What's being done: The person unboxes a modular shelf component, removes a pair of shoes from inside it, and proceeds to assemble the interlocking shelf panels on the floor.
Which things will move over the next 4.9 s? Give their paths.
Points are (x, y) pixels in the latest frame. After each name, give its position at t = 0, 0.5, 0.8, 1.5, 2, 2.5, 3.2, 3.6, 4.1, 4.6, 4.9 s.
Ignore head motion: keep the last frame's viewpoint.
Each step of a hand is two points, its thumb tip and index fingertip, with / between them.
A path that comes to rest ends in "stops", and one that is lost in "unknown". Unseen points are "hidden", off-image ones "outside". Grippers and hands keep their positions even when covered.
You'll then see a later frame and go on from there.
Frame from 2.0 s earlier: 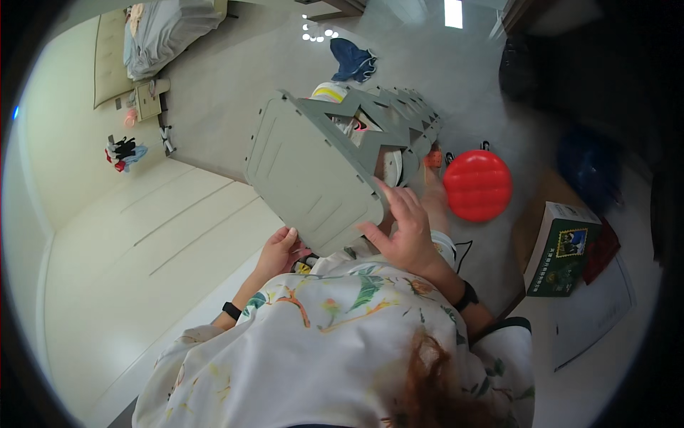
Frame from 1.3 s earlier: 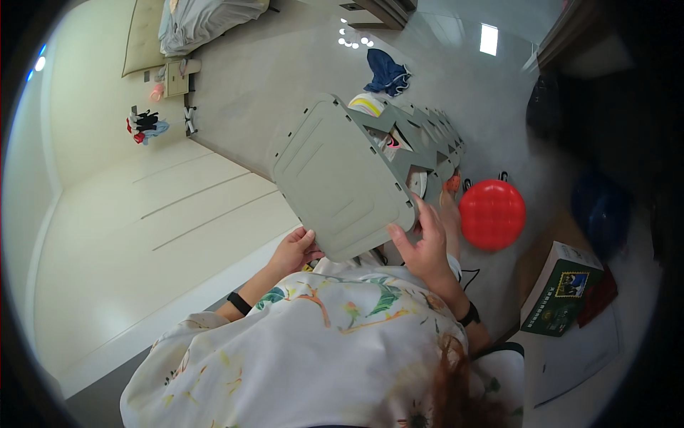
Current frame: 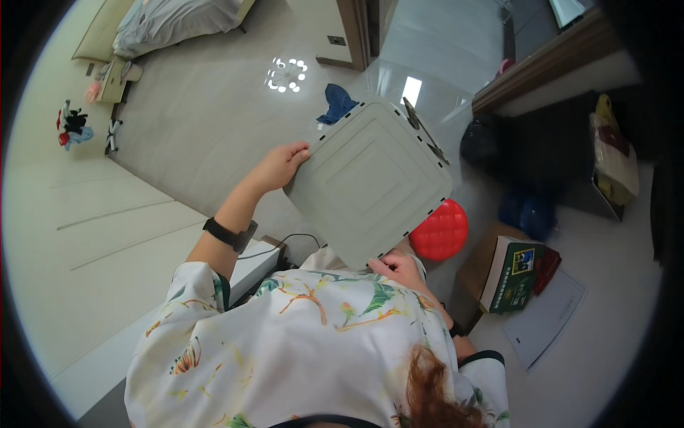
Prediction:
grey plastic shelf top panel: (369, 182) (380, 171) (374, 174) (376, 173) (376, 174) (374, 166) (386, 158) (392, 153) (392, 155) (390, 155) (384, 156)
left hand: (308, 153)/(310, 148) (324, 133)/(324, 132) (317, 137)/(318, 136) (317, 137)/(319, 138) (306, 148)/(303, 145) (298, 157)/(296, 150) (320, 142)/(320, 136) (326, 137)/(325, 130) (330, 136)/(321, 128) (327, 139)/(315, 131) (319, 142)/(306, 133)
right hand: (372, 265)/(378, 270) (361, 247)/(366, 257) (362, 249)/(368, 259) (365, 251)/(373, 260) (416, 212)/(415, 213) (450, 180)/(445, 185) (460, 176)/(453, 179) (466, 174)/(460, 177) (467, 174)/(460, 178) (467, 175)/(460, 179) (461, 175)/(454, 181)

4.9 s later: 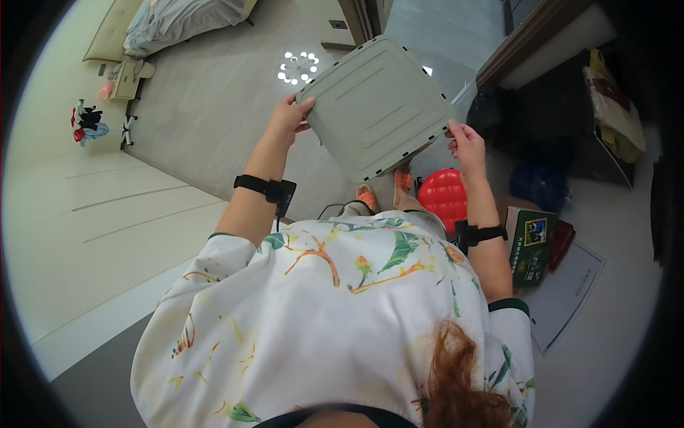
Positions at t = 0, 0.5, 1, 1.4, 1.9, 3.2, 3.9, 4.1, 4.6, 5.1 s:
grey plastic shelf top panel: (375, 108) (370, 108) (371, 110) (375, 111) (376, 112) (421, 65) (426, 80) (452, 83) (392, 113) (398, 119)
left hand: (314, 99)/(303, 95) (308, 98)/(300, 96) (309, 102)/(298, 100) (315, 102)/(304, 100) (316, 101)/(310, 99) (287, 83)/(304, 77) (291, 162)/(301, 160) (320, 165)/(337, 164) (328, 153)/(341, 145) (339, 151)/(349, 143)
right hand: (452, 122)/(448, 129) (445, 118)/(440, 124) (446, 120)/(440, 126) (451, 124)/(446, 131) (450, 123)/(446, 128) (500, 90)/(490, 82) (499, 91)/(478, 88) (508, 63)/(492, 56) (445, 33)/(434, 33) (450, 45)/(437, 45)

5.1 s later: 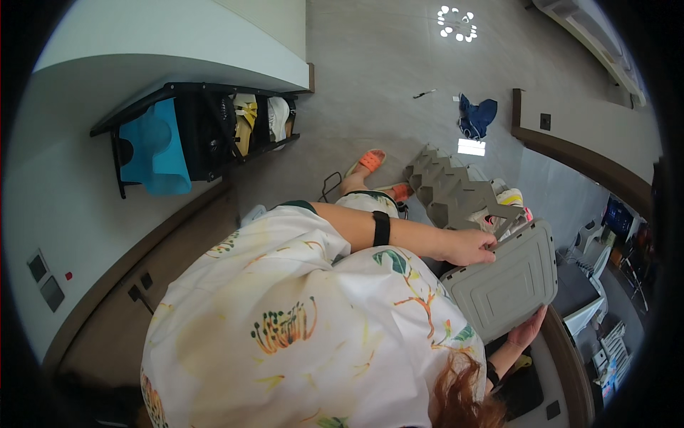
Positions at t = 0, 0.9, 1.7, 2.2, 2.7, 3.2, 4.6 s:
grey plastic shelf top panel: (504, 281) (498, 283) (490, 291) (494, 277) (510, 268) (506, 259) (507, 252)
left hand: (493, 261)/(494, 256) (487, 266)/(486, 259) (475, 276)/(476, 268) (478, 273)/(485, 261) (494, 258)/(486, 248) (490, 251)/(478, 242) (494, 247)/(481, 228)
right hand: (543, 309)/(544, 293) (535, 311)/(536, 297) (524, 318)/(526, 304) (515, 312)/(515, 302) (535, 290)/(536, 283) (533, 277)/(534, 270) (532, 270)/(533, 264)

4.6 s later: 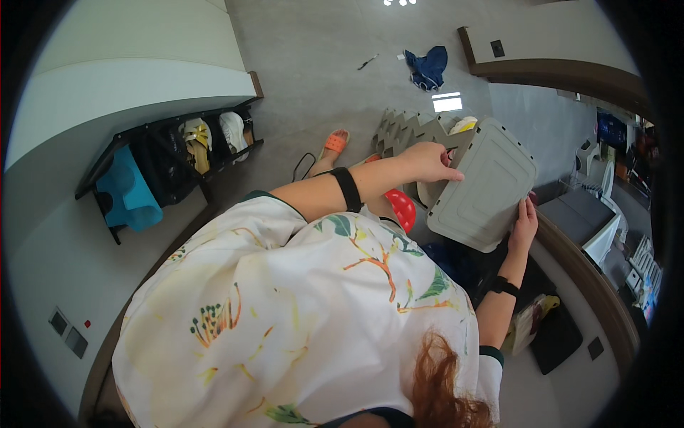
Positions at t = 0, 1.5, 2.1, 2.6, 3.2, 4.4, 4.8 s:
grey plastic shelf top panel: (484, 186) (490, 179) (494, 172) (497, 191) (480, 195) (478, 206) (516, 287)
left hand: (459, 182)/(441, 168) (469, 166)/(461, 155) (468, 162)/(460, 150) (467, 187)/(459, 175) (449, 187)/(441, 180) (454, 181)/(453, 171) (471, 224)/(483, 237)
right hand: (523, 200)/(524, 193) (528, 195)/(527, 190) (531, 186)/(532, 181) (536, 201)/(537, 195) (518, 209)/(519, 202) (518, 227)/(516, 218) (545, 324)/(548, 313)

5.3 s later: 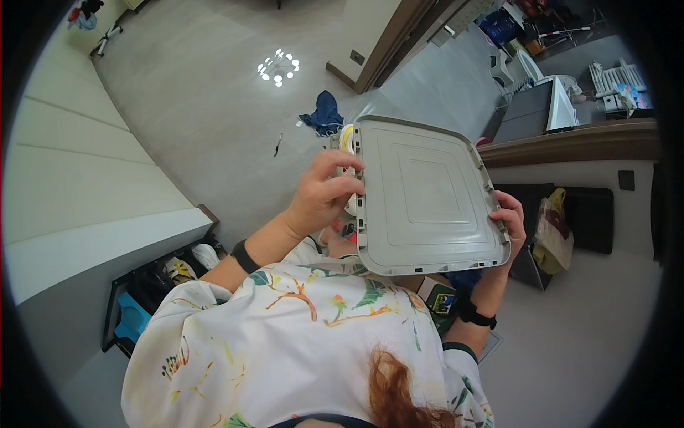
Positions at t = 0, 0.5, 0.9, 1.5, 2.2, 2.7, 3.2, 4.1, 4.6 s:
grey plastic shelf top panel: (427, 196) (420, 186) (452, 184) (414, 164) (396, 161) (395, 161) (398, 158) (396, 158) (404, 180)
left hand: (349, 187)/(359, 191) (342, 170)/(351, 158) (387, 213)/(413, 183) (369, 165)/(376, 151) (350, 171)/(352, 159) (352, 177)/(348, 169) (360, 175)/(352, 166) (355, 178)/(351, 171) (346, 165)/(344, 161)
right hand: (487, 220)/(493, 213) (485, 220)/(492, 212) (493, 204)/(490, 186) (473, 178)/(466, 173) (450, 170)/(441, 170) (448, 166)/(440, 166) (451, 165)/(445, 165) (448, 165)/(441, 165) (460, 158)/(452, 160)

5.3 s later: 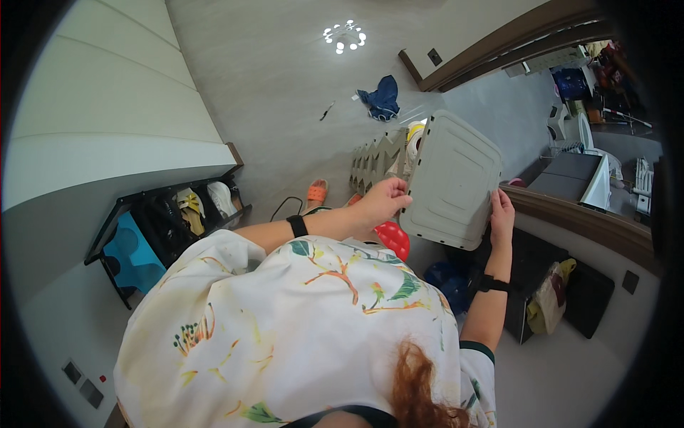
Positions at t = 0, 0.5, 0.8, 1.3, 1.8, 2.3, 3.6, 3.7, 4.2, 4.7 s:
left hand: (409, 198)/(410, 192) (410, 196)/(396, 200) (408, 196)/(394, 197) (403, 167)/(399, 176) (417, 175)/(408, 171) (418, 175)/(409, 174) (419, 180)/(409, 172) (419, 181)/(409, 172) (417, 201)/(408, 171) (418, 202)/(408, 173)
right hand: (496, 189)/(492, 186) (489, 185)/(487, 180) (489, 181)/(489, 177) (489, 177)/(490, 174) (493, 176)/(492, 172) (494, 177)/(493, 174) (489, 202)/(485, 200) stops

